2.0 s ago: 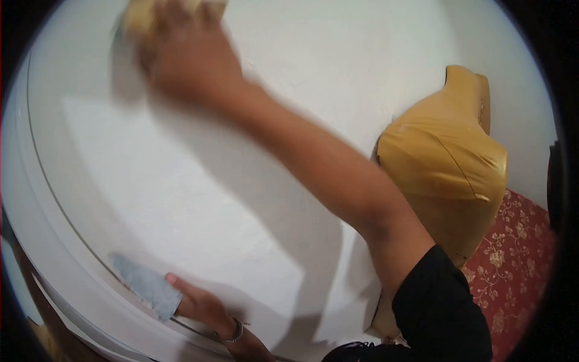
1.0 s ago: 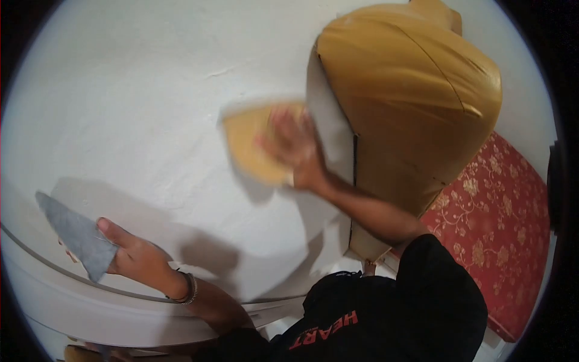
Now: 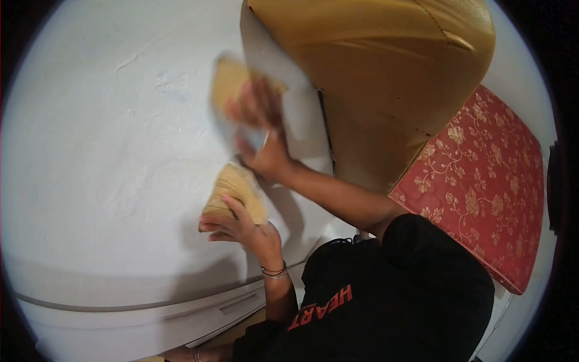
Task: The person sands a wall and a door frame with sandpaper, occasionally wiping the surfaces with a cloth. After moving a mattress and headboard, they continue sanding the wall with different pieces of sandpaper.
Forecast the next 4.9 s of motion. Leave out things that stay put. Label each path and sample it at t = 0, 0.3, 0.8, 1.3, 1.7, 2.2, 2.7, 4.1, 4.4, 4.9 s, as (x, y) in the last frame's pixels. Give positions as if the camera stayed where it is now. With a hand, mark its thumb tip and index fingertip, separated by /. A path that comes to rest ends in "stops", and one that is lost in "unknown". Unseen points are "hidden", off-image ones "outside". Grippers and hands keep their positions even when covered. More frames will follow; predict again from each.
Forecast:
grey sandpaper sheet with yellow backing: (244, 98) (288, 129) (324, 200) (254, 205) (236, 204) (234, 207) (246, 216) (234, 200) (271, 226) (267, 222)
folded darker grey sandpaper with yellow backing: (233, 197) (173, 272) (206, 289) (214, 272) (198, 269) (202, 271) (205, 275) (188, 283) (229, 274) (230, 269)
left hand: (244, 206)/(216, 196) (192, 258)/(175, 270) (219, 283)/(236, 279) (226, 254)/(227, 252) (205, 254)/(210, 250) (207, 258)/(209, 255) (213, 261)/(212, 260) (190, 272)/(190, 269) (235, 261)/(232, 262) (232, 260)/(226, 259)
right hand: (237, 139)/(231, 102) (275, 151)/(276, 123) (321, 204)/(330, 201) (251, 187)/(252, 192) (230, 199)/(245, 202) (225, 205)/(248, 199) (240, 220)/(254, 210) (230, 203)/(247, 202) (269, 229)/(280, 220) (262, 223)/(274, 217)

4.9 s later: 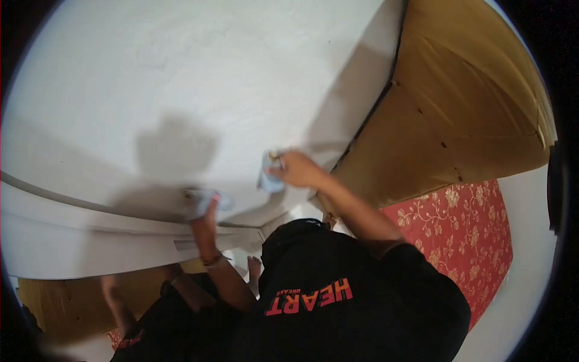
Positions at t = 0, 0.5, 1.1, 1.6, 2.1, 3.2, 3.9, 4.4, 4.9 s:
grey sandpaper sheet with yellow backing: (271, 172) (266, 172) (236, 134) (234, 135) (232, 145) (354, 74) (287, 170) (354, 95) (373, 34)
folded darker grey sandpaper with yellow backing: (206, 203) (208, 201) (154, 203) (166, 193) (169, 190) (150, 202) (205, 216) (140, 214) (145, 213)
left hand: (214, 194)/(206, 190) (215, 201)/(205, 199) (176, 190)/(165, 185) (178, 184)/(176, 184) (183, 186)/(184, 187) (156, 188)/(126, 203) (217, 210)/(201, 216) (158, 190)/(145, 189) (159, 199)/(138, 204)
right hand: (267, 170)/(280, 170) (264, 173)/(273, 168) (231, 126)/(265, 143) (231, 125)/(264, 147) (226, 136)/(262, 149) (334, 92)/(359, 55) (281, 184)/(277, 166) (327, 107)/(345, 84) (348, 49)/(366, 24)

